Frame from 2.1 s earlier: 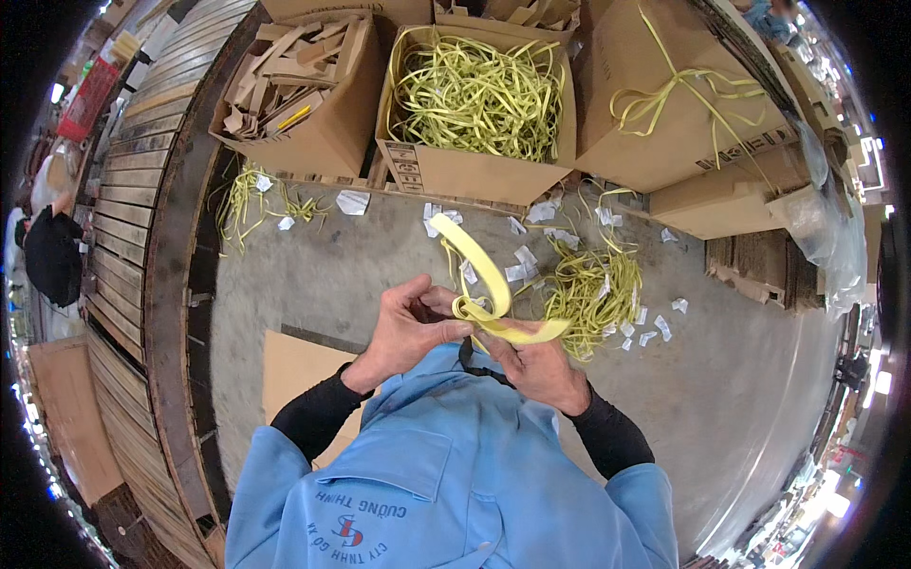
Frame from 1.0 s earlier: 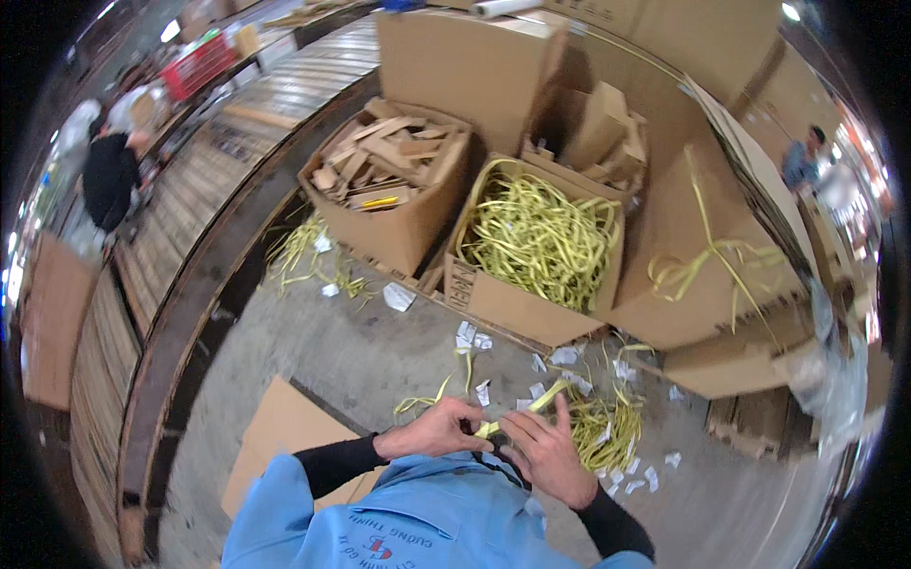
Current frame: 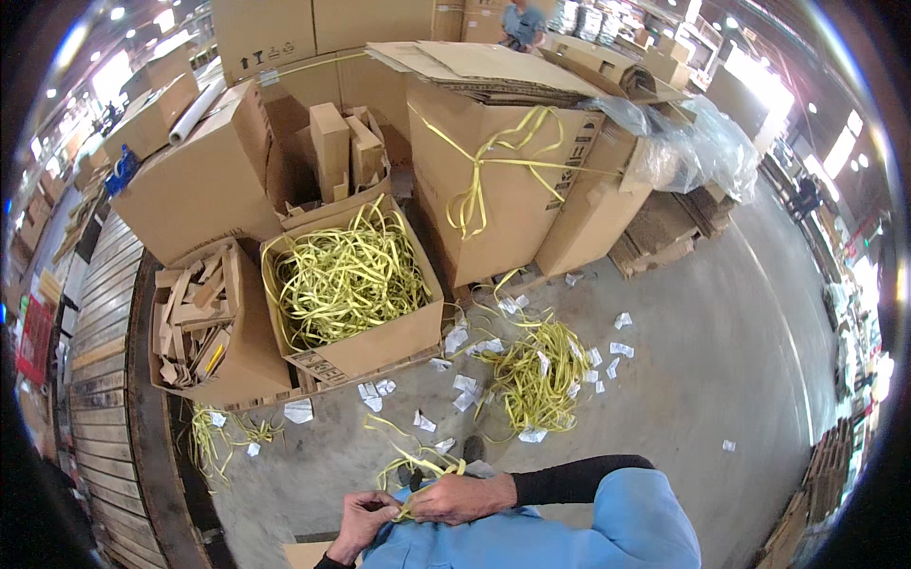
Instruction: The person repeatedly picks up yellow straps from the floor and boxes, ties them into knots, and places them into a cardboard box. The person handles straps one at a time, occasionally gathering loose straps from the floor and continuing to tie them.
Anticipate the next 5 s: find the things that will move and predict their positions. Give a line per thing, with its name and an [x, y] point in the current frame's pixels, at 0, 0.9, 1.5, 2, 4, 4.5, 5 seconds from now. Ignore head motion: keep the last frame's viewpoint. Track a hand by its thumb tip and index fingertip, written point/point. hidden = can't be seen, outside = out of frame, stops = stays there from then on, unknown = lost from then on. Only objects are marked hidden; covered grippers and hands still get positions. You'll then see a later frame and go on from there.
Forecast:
knotted yellow plastic strap: [410, 491] [414, 485] [414, 482] [412, 489] [246, 466] [322, 444] [381, 381]
left hand: [400, 511]/[396, 508] [414, 517]/[405, 512] [421, 505]/[413, 498] [415, 494]/[418, 490] [143, 431]/[161, 424] [232, 506]/[238, 496] [315, 517]/[299, 507]
right hand: [429, 516]/[415, 510] [439, 505]/[441, 496] [433, 508]/[418, 496] [431, 499]/[431, 485] [665, 335]/[649, 334] [395, 348]/[355, 365] [438, 359]/[439, 387]

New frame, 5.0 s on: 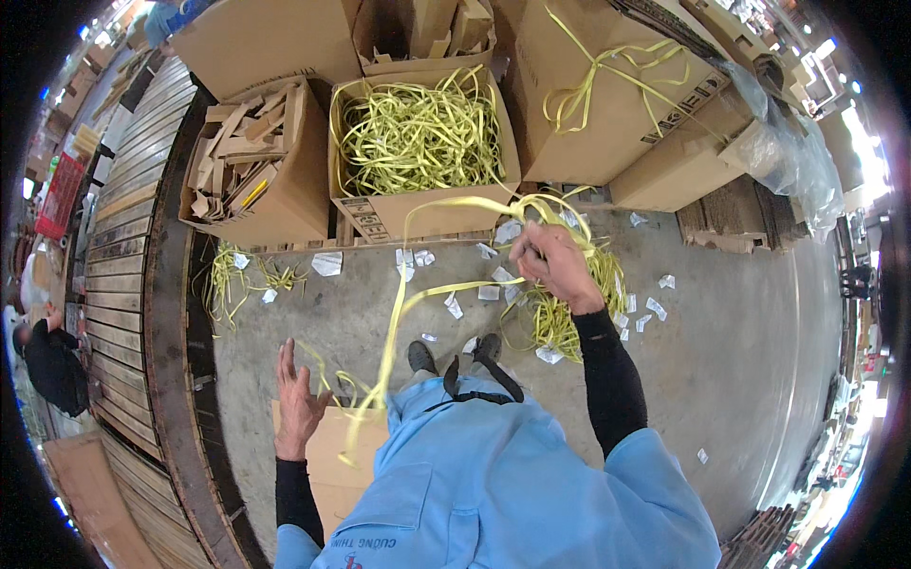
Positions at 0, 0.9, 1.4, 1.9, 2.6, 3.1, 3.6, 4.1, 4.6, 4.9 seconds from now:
knotted yellow plastic strap: [455, 235] [483, 287] [445, 256] [422, 288] [464, 337] [444, 326] [491, 388] [462, 345] [443, 334] [425, 320]
left hand: [322, 379]/[309, 364] [460, 327]/[461, 281] [470, 312]/[456, 298] [434, 337]/[423, 310] [437, 368]/[428, 352] [449, 391]/[445, 380] [454, 415]/[450, 403] [456, 410]/[455, 395] [456, 407]/[446, 398] [417, 378]/[402, 361]
right hand: [530, 228]/[517, 261] [515, 296]/[506, 279] [481, 317]/[475, 290] [454, 349]/[438, 313] [455, 370]/[442, 360] [465, 397]/[460, 383] [483, 413]/[475, 409] [470, 408]/[472, 404] [465, 406]/[458, 398] [457, 370]/[452, 358]

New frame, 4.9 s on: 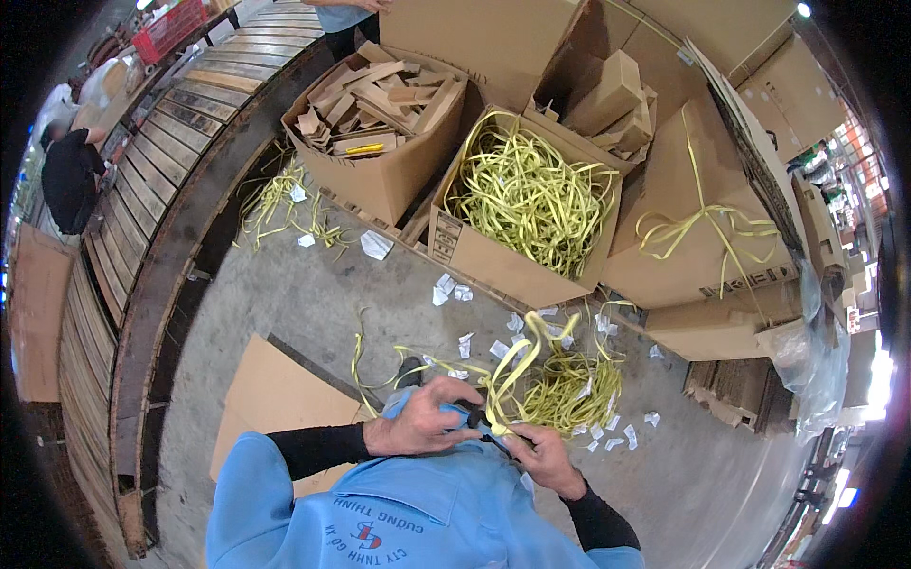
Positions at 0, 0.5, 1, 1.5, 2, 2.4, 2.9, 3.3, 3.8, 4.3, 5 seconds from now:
knotted yellow plastic strap: [501, 391] [478, 411] [475, 415] [471, 401] [468, 410] [460, 415] [456, 415] [456, 390] [463, 398] [458, 414] [443, 433]
left hand: [476, 438]/[472, 420] [464, 444]/[471, 434] [461, 453]/[468, 440] [466, 433]/[469, 421] [462, 443]/[470, 430] [455, 457]/[467, 442] [451, 455]/[460, 443] [461, 413]/[456, 408] [452, 425]/[409, 421] [442, 445]/[396, 442] [432, 457]/[436, 458]
right hand: [503, 442]/[500, 428] [491, 450]/[487, 435] [479, 462]/[477, 451] [480, 430]/[480, 417] [475, 452]/[473, 445] [474, 454]/[471, 446] [469, 458]/[465, 447] [487, 420]/[485, 408] [482, 432]/[479, 414] [478, 451]/[474, 435] [461, 485]/[463, 473]

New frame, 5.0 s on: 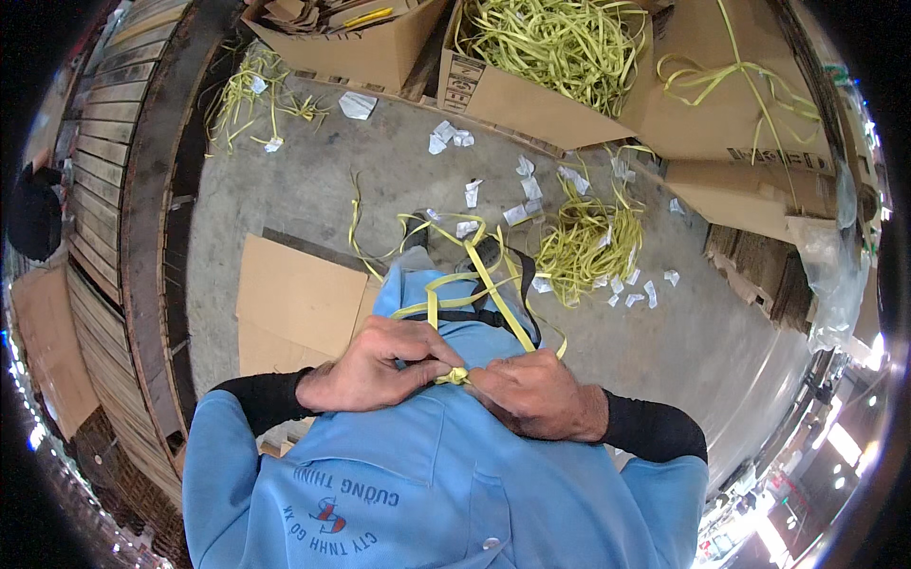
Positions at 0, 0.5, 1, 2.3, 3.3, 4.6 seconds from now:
knotted yellow plastic strap: [455, 334] [451, 334] [449, 244] [214, 130] [273, 39] [257, 62]
yellow utility knife: [366, 17] [366, 17] [366, 17] [366, 17] [345, 36] [279, 31]
left hand: [445, 370]/[449, 372] [439, 376]/[446, 376] [463, 267]/[462, 241] [210, 110]/[207, 101] [261, 36]/[262, 53] [257, 67]/[257, 76]
right hand: [485, 399]/[485, 386] [473, 399]/[482, 388] [479, 280]/[468, 253] [224, 96]/[207, 88] [354, 28]/[351, 20] [284, 26]/[267, 22]

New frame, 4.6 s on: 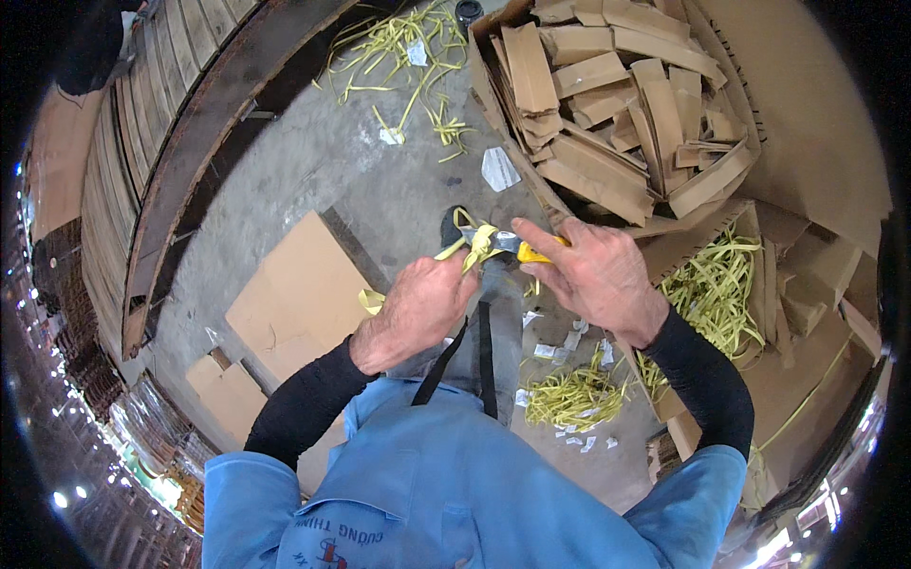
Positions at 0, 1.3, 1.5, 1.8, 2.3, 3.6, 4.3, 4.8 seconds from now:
knotted yellow plastic strap: [470, 249] [369, 235] [343, 227] [281, 191] [236, 19] [521, 469] [557, 511] [510, 561]
yellow utility knife: [530, 249] [614, 186] [614, 186] [614, 186] [614, 186] [614, 186] [614, 186] hidden
left hand: [468, 279]/[457, 277] [342, 212]/[373, 246] [281, 159]/[312, 190] [156, 104]/[177, 90] [245, 5]/[249, 22] [550, 246]/[579, 235] [609, 541]/[603, 541] outside
right hand: [543, 274]/[529, 227] [477, 257]/[468, 212] [396, 324]/[374, 267] [414, 332]/[383, 310] [478, 328]/[483, 338] outside outside [495, 561]/[497, 557]

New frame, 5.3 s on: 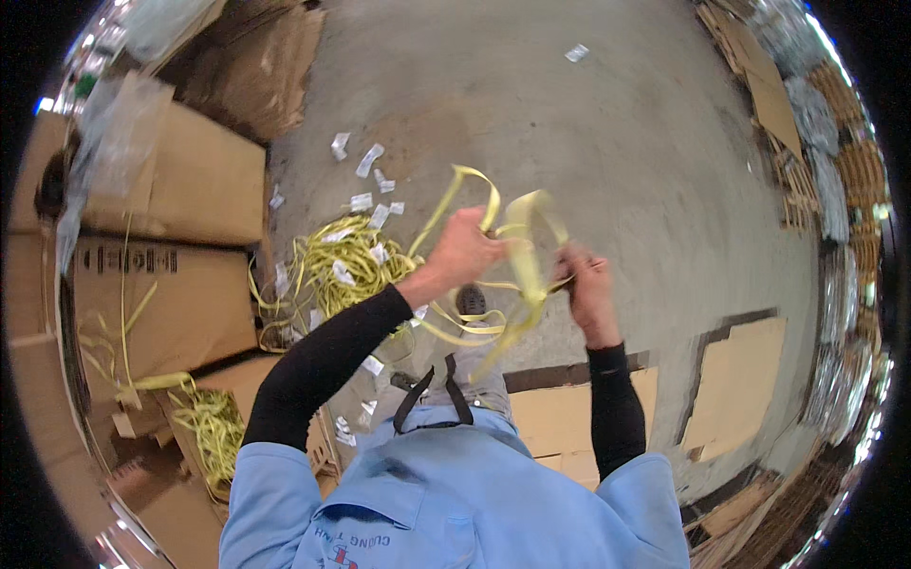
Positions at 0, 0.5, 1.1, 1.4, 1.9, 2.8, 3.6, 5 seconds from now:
knotted yellow plastic strap: [505, 263] [550, 205] [520, 178] [520, 178] [520, 178] [520, 178] [520, 178] hidden
tangled yellow plastic strap: hidden hidden hidden hidden [399, 282] [384, 413] [307, 479] [158, 527]
left hand: [522, 241]/[501, 240] [443, 20]/[434, 10] [507, 95]/[497, 63] [363, 372]/[350, 371] [425, 424]/[411, 435] [391, 426]/[398, 415] [305, 534]/[312, 533] [226, 564]/outside
right hand: [570, 253]/[558, 259] [760, 205]/[753, 208] [713, 211]/[726, 221] [545, 336]/[555, 334] [399, 290]/[401, 279] [405, 458]/[418, 453] [312, 456]/[318, 457] unknown

